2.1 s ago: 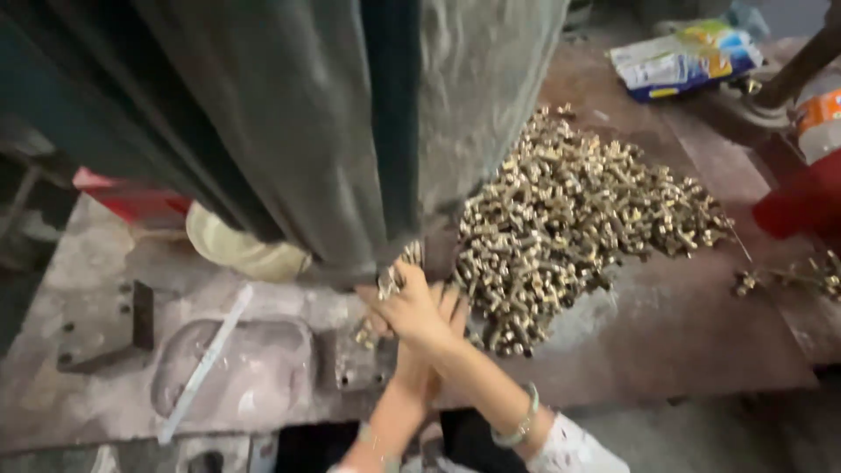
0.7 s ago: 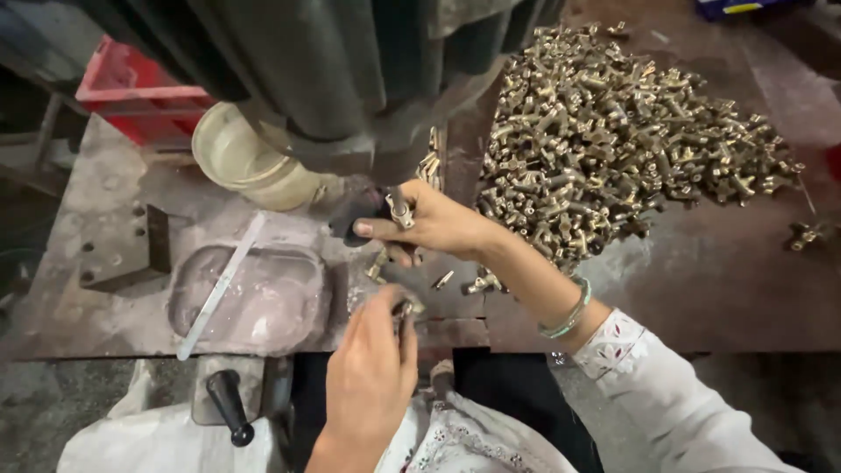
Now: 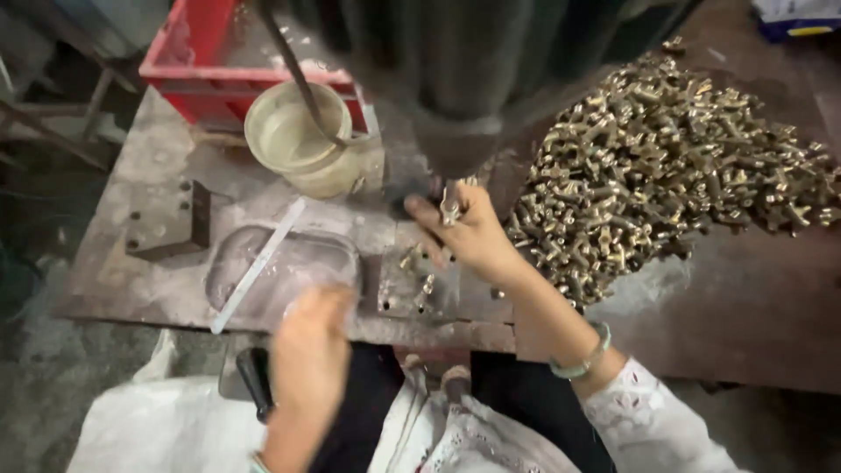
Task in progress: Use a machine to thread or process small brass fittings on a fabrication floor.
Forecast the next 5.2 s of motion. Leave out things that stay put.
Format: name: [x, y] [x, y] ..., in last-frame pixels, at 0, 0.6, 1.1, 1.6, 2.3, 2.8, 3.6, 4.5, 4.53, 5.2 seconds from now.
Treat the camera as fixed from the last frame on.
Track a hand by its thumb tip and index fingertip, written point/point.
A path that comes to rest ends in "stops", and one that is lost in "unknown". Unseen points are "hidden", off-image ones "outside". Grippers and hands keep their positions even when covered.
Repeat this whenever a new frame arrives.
dark handheld fitting holder: [418, 200] [423, 175] [420, 182] [430, 179] [427, 183] [425, 173] [445, 217] [427, 231] [429, 223] [415, 203]
brass fitting: [452, 204] [446, 193] [444, 191] [446, 196] [445, 194] [450, 187] [458, 235] hidden hidden hidden
brass fitting: [410, 259] [410, 259] [410, 259] [410, 274] [410, 296] [411, 307] [404, 231] [447, 245] [447, 236] [441, 211]
small brass pin: [413, 285] [368, 295] [406, 312] hidden hidden hidden hidden hidden hidden hidden
left hand: [334, 318]/[350, 294] [358, 314]/[355, 301] [413, 307]/[406, 296] [406, 257]/[397, 229] [409, 311]/[387, 274] [407, 318]/[395, 290] [409, 267]/[401, 240] [455, 260]/[440, 230] [455, 260]/[433, 224] [381, 234]/[378, 237]
right hand: [408, 199]/[416, 213] [414, 176]/[414, 187] [403, 181]/[410, 203] [402, 184]/[405, 197] [402, 187]/[409, 214] [410, 181]/[413, 199] [437, 232]/[443, 219] [440, 263]/[433, 241] [437, 255]/[429, 234] [410, 191]/[431, 229]

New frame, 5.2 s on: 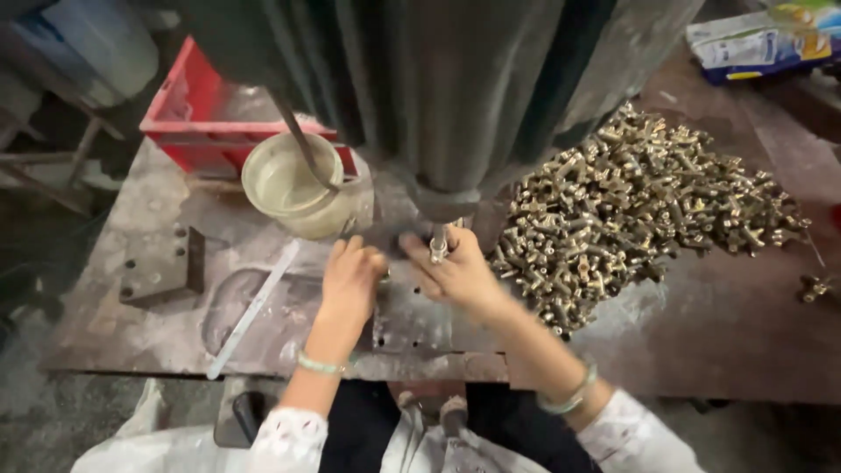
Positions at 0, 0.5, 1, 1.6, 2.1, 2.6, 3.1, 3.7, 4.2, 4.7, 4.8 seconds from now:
dark handheld fitting holder: [415, 238] [414, 230] [407, 238] [411, 238] [411, 237] [419, 208] [415, 219] [428, 212] [423, 218] [450, 230] [429, 271]
brass fitting: [439, 244] [446, 226] [442, 235] [445, 235] [435, 242] [443, 234] [441, 235] [449, 229] [443, 233] [464, 248] [442, 290]
brass fitting: [401, 290] [401, 290] [401, 290] [401, 290] [401, 290] [401, 290] [401, 290] [403, 281] [391, 283] [402, 263] [414, 311]
brass fitting: hidden hidden [488, 375] [447, 338] [409, 303] stops
small brass pin: hidden hidden hidden [484, 291] [456, 304] [425, 319] [391, 334] hidden hidden hidden hidden
left hand: [380, 267]/[378, 270] [500, 312]/[499, 293] [476, 378]/[485, 364] [426, 320]/[430, 290] [466, 366]/[472, 351] [326, 321]/[326, 313] [389, 350]/[386, 339] [397, 301]/[387, 276] [392, 301]/[375, 271] [394, 278]/[397, 258] [423, 307]/[414, 284]
right hand: [410, 227]/[431, 262] [409, 235]/[431, 258] [405, 248]/[438, 271] [404, 249]/[431, 269] [410, 226]/[420, 247] [412, 217]/[416, 232] [409, 220]/[408, 232] [410, 223]/[416, 245] [413, 228]/[416, 244] [458, 281]/[446, 266] [447, 314]/[437, 289]

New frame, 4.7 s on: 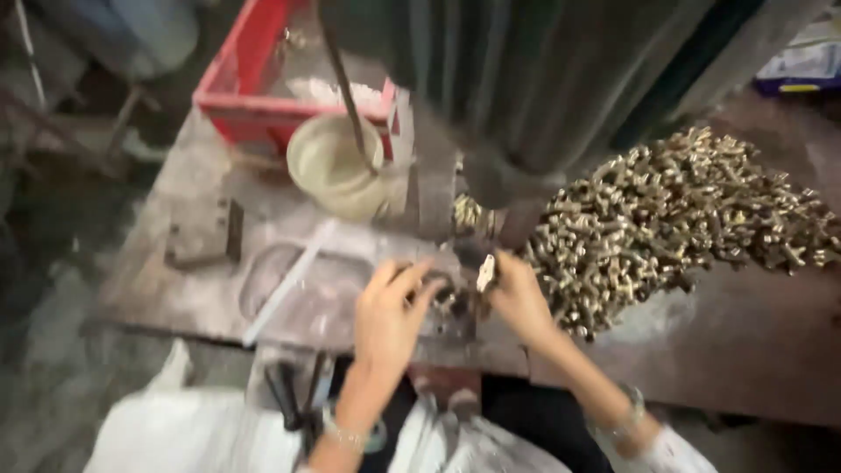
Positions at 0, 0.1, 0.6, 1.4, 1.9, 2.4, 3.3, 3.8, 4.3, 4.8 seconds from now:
dark handheld fitting holder: [473, 255] [453, 293] [471, 310] [446, 240] [437, 273] [443, 263] [442, 257] [452, 241] stops
brass fitting: [486, 273] [466, 312] hidden hidden hidden hidden hidden hidden hidden hidden
brass fitting: [427, 284] [438, 331] [439, 315] [463, 262] [464, 261] [470, 253] [467, 256] [473, 251] [475, 253] [475, 258]
brass fitting: [447, 302] [447, 302] [447, 302] [447, 302] [447, 302] [447, 302] [447, 302] [447, 302] [447, 302] [414, 313]
brass fitting: hidden hidden hidden hidden [508, 382] [473, 325] [438, 315] stops
small brass pin: hidden hidden hidden hidden hidden [521, 320] [440, 332] [390, 339] [428, 344] hidden
left hand: [420, 298]/[424, 279] [449, 327]/[441, 305] [429, 319]/[413, 300] [505, 326]/[501, 291] [498, 382]/[505, 374] [453, 364]/[465, 331] [340, 342]/[344, 334] [390, 357]/[383, 343] [437, 349]/[428, 338] [424, 328]/[414, 302]
right hand: [479, 305]/[468, 289] [468, 337]/[460, 312] [460, 334]/[458, 313] [443, 239]/[449, 265] [442, 285]/[435, 273] [445, 273]/[454, 273] [432, 261]/[441, 276] [438, 248]/[443, 266] [440, 242]/[443, 260] [448, 239]/[455, 265]

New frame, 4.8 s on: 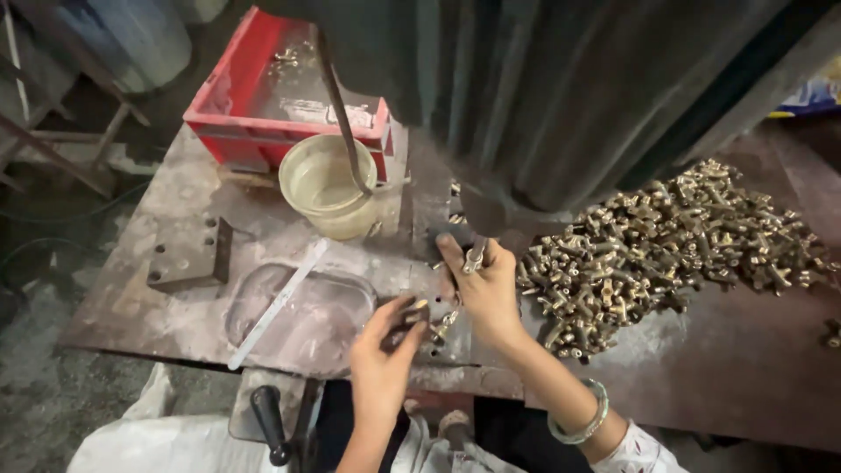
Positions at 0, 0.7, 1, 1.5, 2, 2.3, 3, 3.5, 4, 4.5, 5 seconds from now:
dark handheld fitting holder: [453, 242] [448, 272] [453, 295] [456, 305] [462, 245] [452, 244] [445, 257] [442, 257] [453, 248] [449, 252] [449, 239]
brass fitting: [411, 310] [446, 283] [425, 328] [453, 294] [480, 261] [474, 260] [470, 256] [468, 255] [475, 255] [475, 265] [474, 253]
brass fitting: hidden hidden hidden hidden hidden hidden [517, 371] [486, 350] [452, 327] stops
small brass pin: hidden hidden hidden hidden hidden hidden hidden [494, 348] [422, 343] [355, 338] [432, 344]
left hand: [421, 326]/[411, 299] [447, 309]/[456, 281] [448, 333]/[437, 302] [382, 293]/[374, 285] [453, 298]/[412, 251] [478, 356]/[481, 321] [500, 380]/[503, 361] [441, 348]/[446, 331] [410, 358]/[411, 339] [352, 340]/[351, 327] [426, 366]/[421, 354]
right hand: [447, 237]/[454, 263] [451, 284]/[444, 275] [466, 325]/[454, 302] [462, 331]/[460, 317] [455, 249]/[454, 259] [447, 244]/[452, 281] [437, 273]/[438, 255] [438, 274]/[457, 285] [443, 252]/[460, 279] [442, 253]/[447, 267] [442, 243]/[443, 252]

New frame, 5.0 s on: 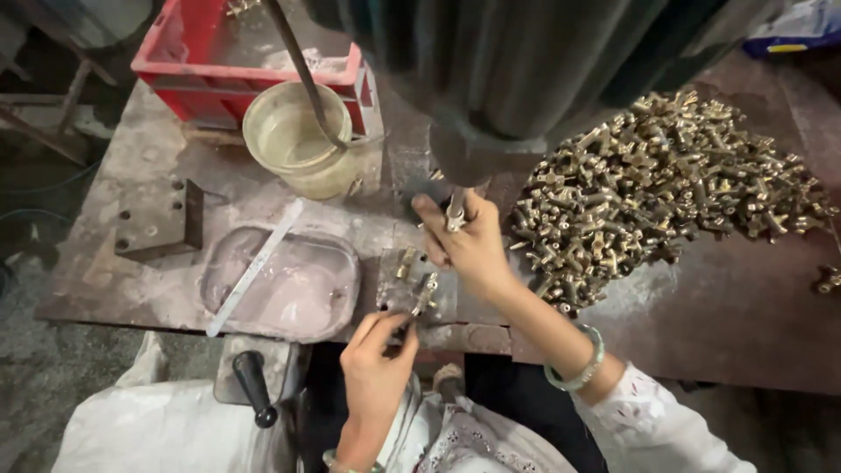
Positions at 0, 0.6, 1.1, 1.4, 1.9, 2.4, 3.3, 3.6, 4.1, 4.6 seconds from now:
dark handheld fitting holder: [427, 198] [424, 211] [422, 215] [425, 202] [428, 212] [454, 231] [450, 263] [437, 207] hidden hidden
brass fitting: [456, 213] [449, 218] [451, 221] [450, 211] [452, 225] [473, 233] hidden hidden hidden hidden
brass fitting: [406, 264] [415, 270] [424, 311] [428, 319] [415, 289] [422, 252] [440, 271] [462, 218] [461, 216] [475, 213]
left hand: [411, 332]/[405, 320] [412, 276]/[398, 251] [410, 317]/[398, 294] [413, 329]/[400, 297] [402, 300]/[384, 270] [414, 260]/[409, 238] [452, 285]/[436, 262] [429, 267]/[401, 227] [523, 257]/[539, 222] [520, 285]/[512, 267]
right hand: [420, 203]/[422, 213] [411, 213]/[419, 229] [411, 214]/[417, 221] [415, 206]/[413, 207] [418, 217]/[413, 216] [443, 249]/[447, 254] [446, 299]/[445, 270] [430, 214]/[425, 227] [423, 224]/[430, 233] [428, 206]/[436, 234]

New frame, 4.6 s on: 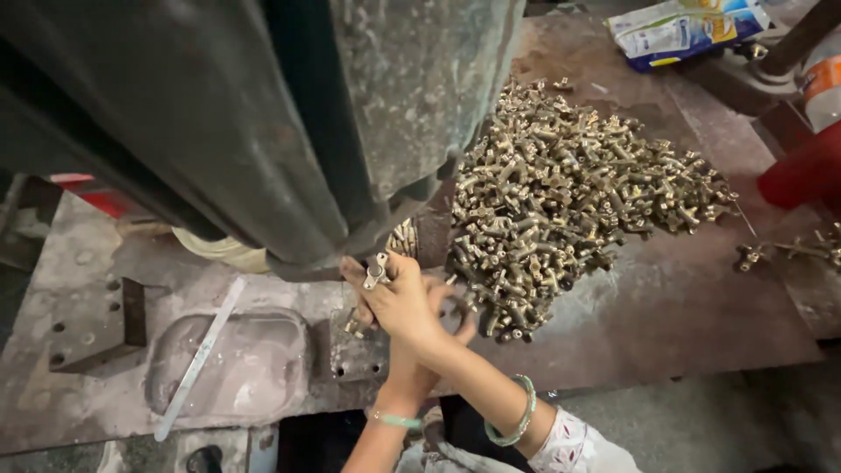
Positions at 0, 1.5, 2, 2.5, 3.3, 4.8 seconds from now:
left hand: [461, 319]/[450, 303] [440, 348]/[446, 335] [255, 394]/[264, 371] [283, 391]/[281, 377] [342, 368]/[327, 356] [341, 453]/[345, 428]
right hand: [345, 265]/[360, 290] [330, 280]/[342, 299] [337, 259]/[346, 278] [344, 268]/[352, 290] [339, 259]/[348, 284] [417, 425]/[410, 391]

